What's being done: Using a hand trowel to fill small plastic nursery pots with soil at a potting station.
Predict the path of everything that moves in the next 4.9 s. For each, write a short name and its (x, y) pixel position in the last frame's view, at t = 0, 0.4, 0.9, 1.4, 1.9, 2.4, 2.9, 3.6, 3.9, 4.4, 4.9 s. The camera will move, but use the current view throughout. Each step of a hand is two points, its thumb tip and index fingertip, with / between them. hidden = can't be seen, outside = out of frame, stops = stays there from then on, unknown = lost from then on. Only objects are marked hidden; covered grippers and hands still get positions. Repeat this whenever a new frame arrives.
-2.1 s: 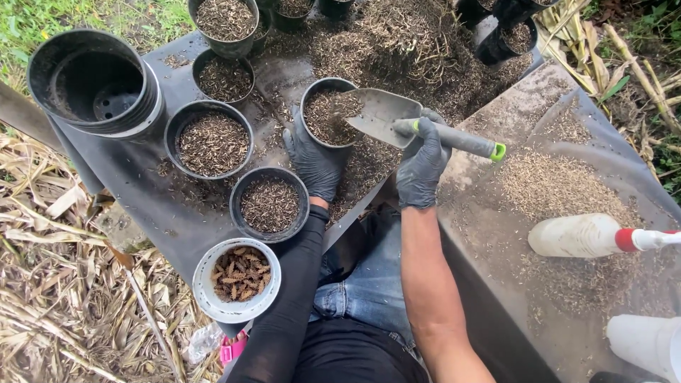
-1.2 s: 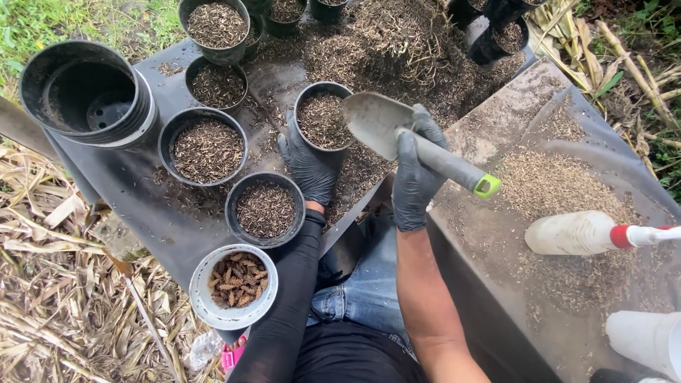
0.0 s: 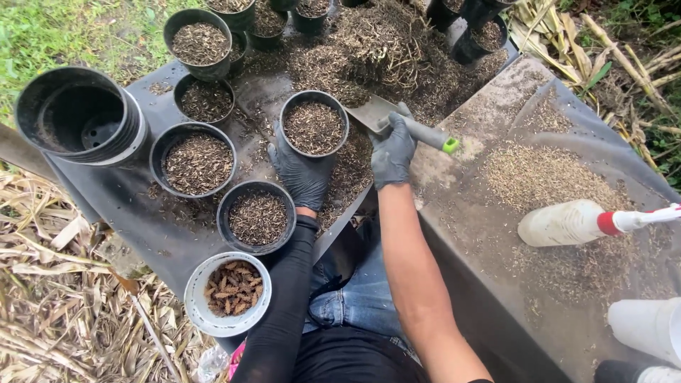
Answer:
hand trowel with gray and green handle: (396, 121) (407, 126) (386, 127) (393, 124) (403, 115) (400, 116) (381, 136) (432, 134) (392, 125) (404, 128) (411, 131)
right hand: (392, 114)/(403, 108) (408, 122)/(421, 110) (380, 125)/(393, 103) (386, 123)/(399, 99) (390, 109)/(408, 89) (388, 113)/(406, 84) (370, 134)/(383, 107) (423, 128)/(436, 116) (389, 115)/(402, 111) (395, 117)/(417, 118) (406, 124)/(422, 111)

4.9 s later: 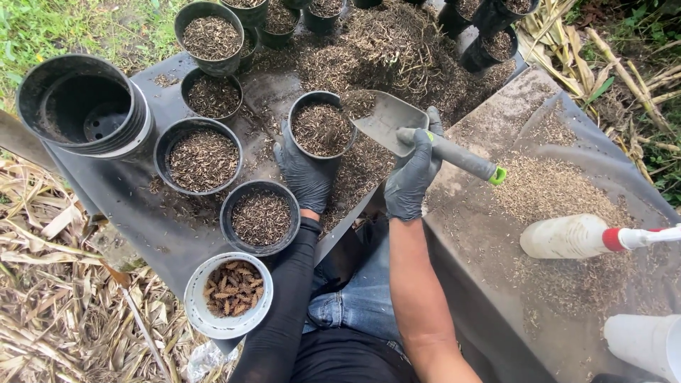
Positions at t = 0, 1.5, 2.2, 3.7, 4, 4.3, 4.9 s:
hand trowel with gray and green handle: (420, 137) (441, 123) (422, 130) (409, 125) (418, 106) (425, 115) (421, 138)
right hand: (416, 130)/(433, 118) (436, 101)/(470, 93) (409, 119)/(436, 106) (405, 112)/(417, 96) (409, 91)/(423, 74) (412, 105)/(427, 86) (417, 128)/(422, 124)

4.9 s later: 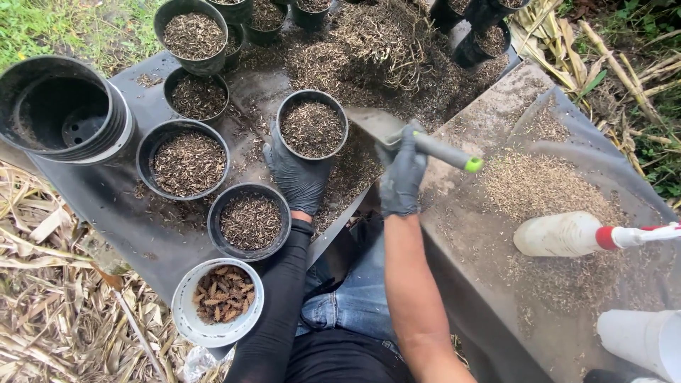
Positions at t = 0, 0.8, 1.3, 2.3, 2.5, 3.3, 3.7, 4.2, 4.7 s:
hand trowel with gray and green handle: (413, 137) (420, 126) (421, 122) (420, 110) (408, 114) (404, 124) (397, 122) (417, 120) (404, 115)
right hand: (409, 126)/(414, 122) (423, 117)/(433, 116) (430, 114)/(435, 109) (410, 100)/(427, 83) (397, 98)/(413, 82) (407, 107)/(406, 116) (406, 108)/(408, 113) (421, 113)/(434, 106) (403, 105)/(417, 93)

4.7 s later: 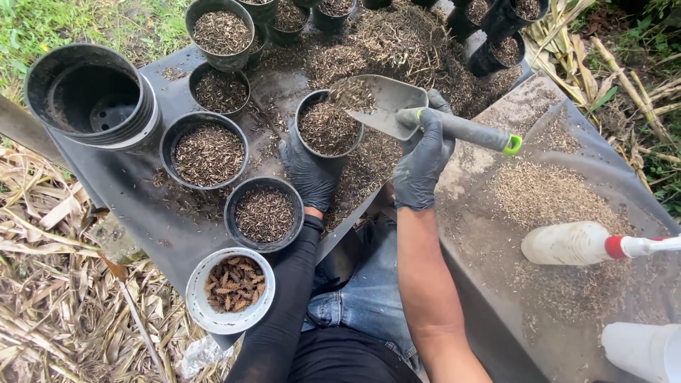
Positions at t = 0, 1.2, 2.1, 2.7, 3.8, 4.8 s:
hand trowel with gray and green handle: (419, 117) (447, 115) (456, 151) (417, 156) (438, 154) (422, 141)
left hand: (349, 157)/(295, 121) (350, 155)/(296, 122) (350, 154)/(301, 119) (350, 153)/(299, 121) (355, 148)/(303, 118) (361, 143)/(314, 107)
right hand: (420, 107)/(433, 96) (439, 101)/(464, 89) (473, 161)/(486, 160) (442, 171)/(453, 165) (426, 186)/(456, 174) (434, 189)/(468, 173)

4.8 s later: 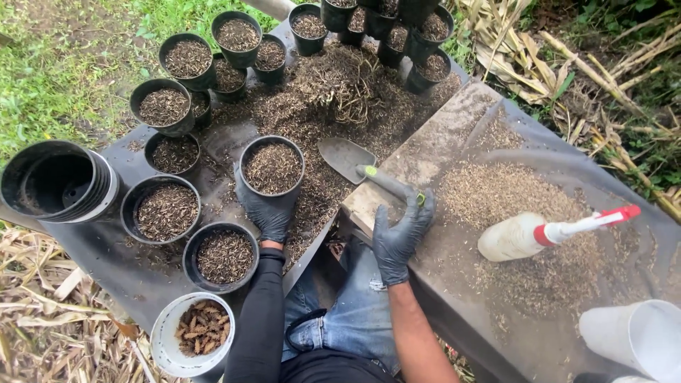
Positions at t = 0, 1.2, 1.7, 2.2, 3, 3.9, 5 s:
black nursery pot with soil: (271, 168) (280, 176) (277, 174) (275, 172) (303, 167) outside (211, 10)
left hand: (300, 177)/(250, 155) (301, 190)/(247, 171) (300, 189)/(246, 166) (298, 187)/(247, 162) (318, 184)/(278, 157) outside outside
right hand: (382, 206)/(407, 187) (409, 180)/(434, 165) unknown

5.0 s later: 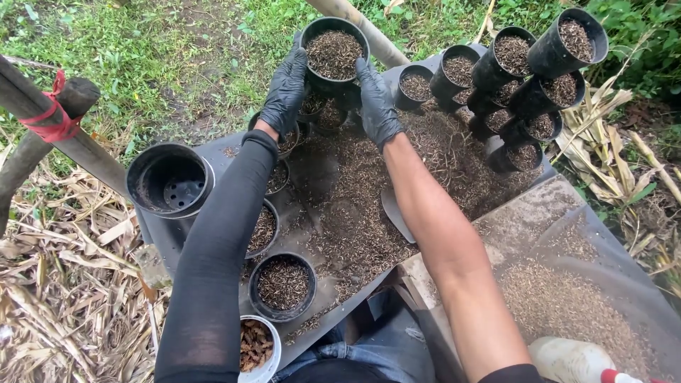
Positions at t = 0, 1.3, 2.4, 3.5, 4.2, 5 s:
hand trowel with gray and green handle: (404, 221) (404, 221) (404, 221) (404, 221) (404, 221) (428, 236)
empty black nursery pot: (168, 179) (168, 179) (168, 179) (169, 171) (228, 226) (374, 330)
left hand: (306, 51)/(301, 30) (294, 51)/(278, 37) (120, 176)/(99, 163) (133, 166)/(129, 159) (174, 230)/(182, 198) (349, 328)/(352, 304)
right hand: (357, 58)/(372, 58) (372, 54)/(380, 45) (425, 281)/(458, 258) (423, 287)/(458, 263) (428, 287)/(465, 263) (424, 256)/(434, 236)

